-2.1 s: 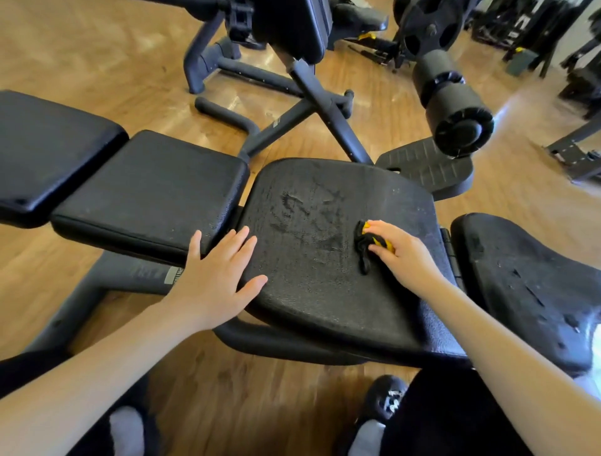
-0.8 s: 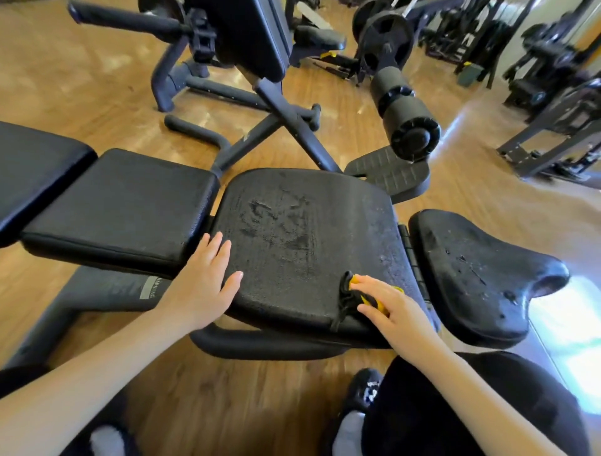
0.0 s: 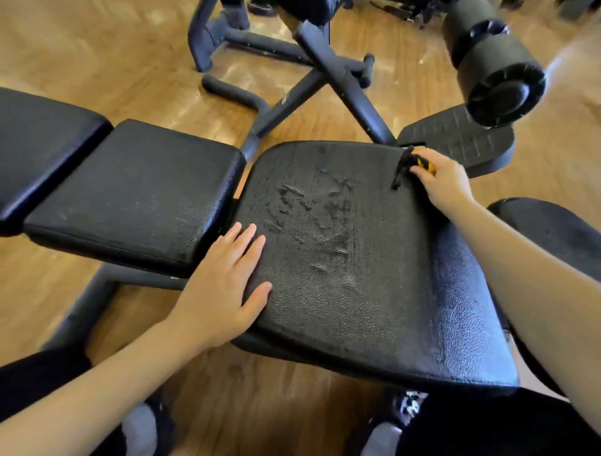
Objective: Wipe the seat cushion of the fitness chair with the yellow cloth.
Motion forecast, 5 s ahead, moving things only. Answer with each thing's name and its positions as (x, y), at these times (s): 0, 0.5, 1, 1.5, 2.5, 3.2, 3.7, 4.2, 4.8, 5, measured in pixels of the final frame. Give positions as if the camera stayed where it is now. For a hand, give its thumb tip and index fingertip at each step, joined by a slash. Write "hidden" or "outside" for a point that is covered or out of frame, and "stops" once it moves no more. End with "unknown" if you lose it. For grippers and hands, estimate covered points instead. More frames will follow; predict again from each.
yellow and black cloth: (416, 164) (425, 222) (450, 334) (437, 203) (464, 291) (459, 238) (440, 165) (380, 152) (278, 171) (322, 166)
left hand: (271, 282)/(261, 242) (271, 282)/(261, 241) (271, 285)/(262, 234) (269, 281)/(262, 243) (271, 281)/(268, 229) (273, 282)/(268, 231) (269, 283)/(263, 242) stops
right hand: (412, 168)/(413, 153) (420, 226)/(419, 206) (443, 341)/(429, 311) (435, 207)/(431, 190) (460, 302)/(456, 267) (453, 244)/(454, 223) (439, 164)/(441, 163) (363, 146)/(369, 151) (264, 178)/(260, 158) (314, 172)/(310, 153)

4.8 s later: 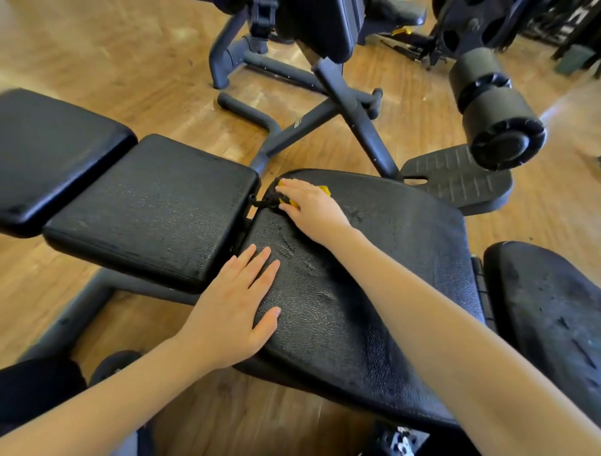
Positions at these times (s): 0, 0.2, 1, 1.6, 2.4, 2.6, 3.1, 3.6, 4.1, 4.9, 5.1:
yellow and black cloth: (293, 196) (335, 195) (393, 223) (281, 228) (432, 270) (352, 252) (280, 266) (481, 334) (320, 292) (365, 369) (465, 387)
left hand: (277, 308)/(273, 267) (279, 307)/(276, 264) (276, 320)/(270, 260) (245, 324)/(228, 240) (242, 347)/(237, 247) (246, 341)/(235, 246) (247, 343)/(223, 235) (242, 348)/(243, 252) (253, 349)/(244, 252) (251, 331)/(240, 249) (253, 331)/(242, 253)
right hand: (279, 202)/(276, 183) (327, 200)/(324, 182) (382, 216)/(386, 211) (270, 234)/(268, 213) (431, 272)/(434, 260) (336, 248)/(342, 234) (265, 278)/(259, 251) (477, 345)/(479, 320) (298, 291)/(306, 261) (347, 383)/(335, 341) (464, 401)/(457, 364)

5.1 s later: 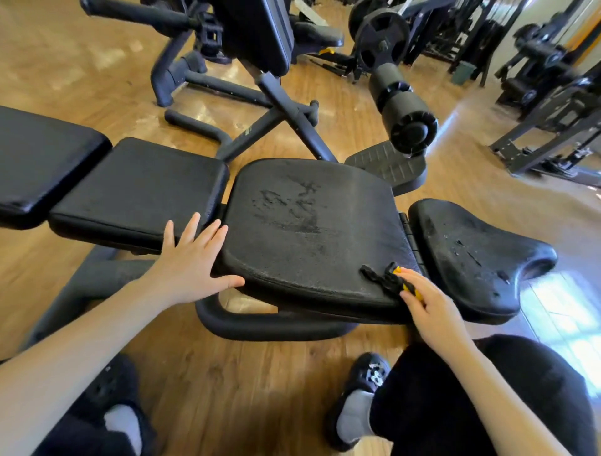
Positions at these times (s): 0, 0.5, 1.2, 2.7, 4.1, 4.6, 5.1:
yellow and black cloth: (399, 283) (347, 282) (372, 299) (362, 299) (235, 257) (235, 252) (236, 228)
left hand: (245, 272)/(226, 218) (268, 297)/(260, 237) (269, 292)/(264, 237) (264, 292)/(263, 239) (196, 275)/(179, 211) (198, 274)/(179, 211) (209, 282)/(180, 211)
right hand: (400, 291)/(392, 270) (317, 289)/(317, 269) (334, 315)/(341, 283) (343, 311)/(346, 279) (215, 273)/(217, 233) (205, 254)/(198, 231) (213, 243)/(209, 215)

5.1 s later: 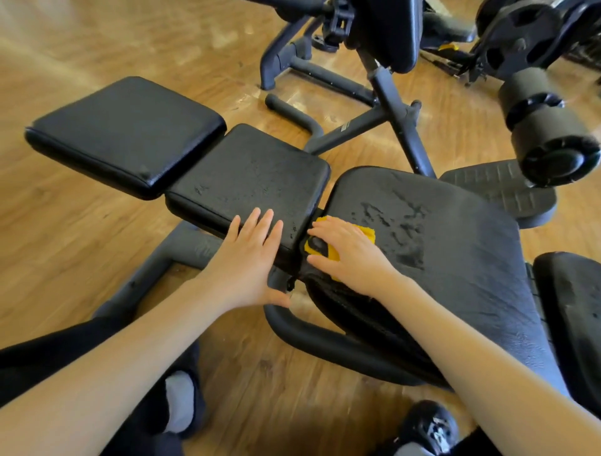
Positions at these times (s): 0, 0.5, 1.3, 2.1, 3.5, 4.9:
yellow and black cloth: (333, 244) (353, 183) (373, 178) (374, 178) (506, 224) (524, 289)
left hand: (295, 296)/(282, 213) (328, 230)/(295, 192) (348, 222)/(310, 181) (349, 222)/(309, 184) (344, 228)/(312, 201) (400, 255)/(379, 216)
right hand: (307, 255)/(307, 222) (332, 180)/(333, 177) (359, 166)/(362, 161) (363, 165)/(368, 165) (503, 210)/(506, 213) (518, 291)/(528, 277)

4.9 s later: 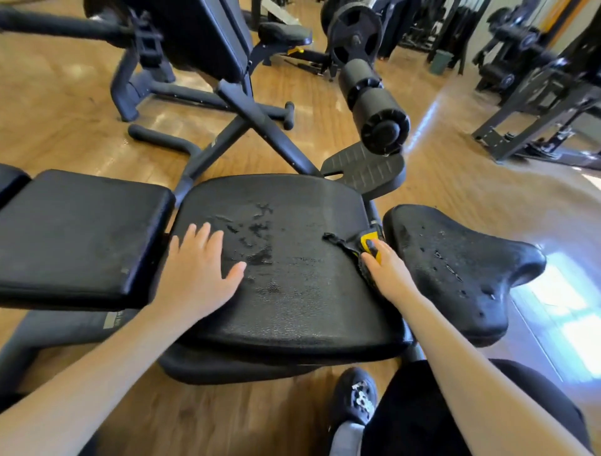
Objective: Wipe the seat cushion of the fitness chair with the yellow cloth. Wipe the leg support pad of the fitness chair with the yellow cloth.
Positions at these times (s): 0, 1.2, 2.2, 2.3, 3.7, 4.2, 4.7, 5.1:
yellow and black cloth: (368, 248) (387, 291) (374, 312) (371, 313) (417, 223) (453, 298) (444, 273) (420, 217)
left hand: (243, 258)/(218, 226) (290, 292)/(275, 254) (317, 288)/(303, 258) (326, 278)/(314, 252) (363, 287)/(350, 248) (362, 285)/(350, 251) (365, 285)/(351, 249) (366, 284)/(352, 246)
right hand: (362, 252)/(370, 236) (370, 282)/(361, 261) (346, 320)/(347, 289) (338, 317)/(344, 290) (394, 224)/(392, 216) (425, 308)/(418, 296) (424, 271)/(420, 256) (414, 215)/(410, 207)

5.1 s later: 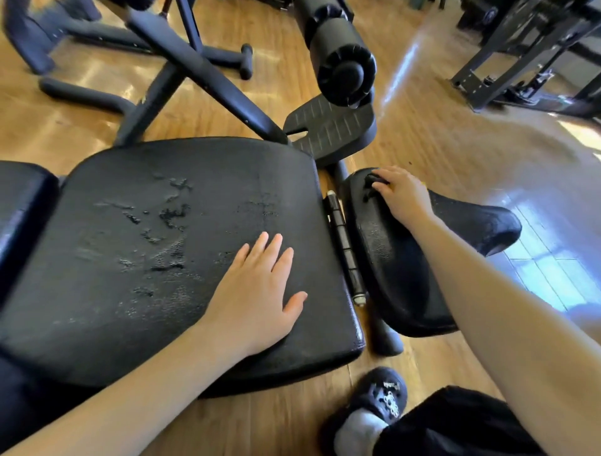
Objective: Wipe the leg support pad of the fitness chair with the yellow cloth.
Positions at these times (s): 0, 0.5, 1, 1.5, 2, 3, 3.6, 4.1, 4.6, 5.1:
yellow and black cloth: (383, 183) (402, 203) (443, 293) (422, 213) (419, 195) (458, 219) (462, 248) (455, 243) (491, 209) (445, 218)
left hand: (308, 281)/(293, 231) (307, 286)/(293, 234) (305, 281)/(292, 236) (308, 281)/(293, 233) (311, 289)/(296, 238) (308, 283)/(295, 234) (305, 282)/(294, 234) (312, 281)/(299, 236) (415, 273)/(398, 224) (427, 278)/(400, 224)
right hand: (375, 182)/(372, 171) (383, 202)/(379, 189) (418, 300)/(411, 280) (402, 212)/(400, 197) (406, 193)/(403, 183) (439, 214)/(437, 202) (442, 245)/(434, 230) (433, 248)/(430, 225) (488, 205)/(480, 194) (439, 219)/(428, 204)

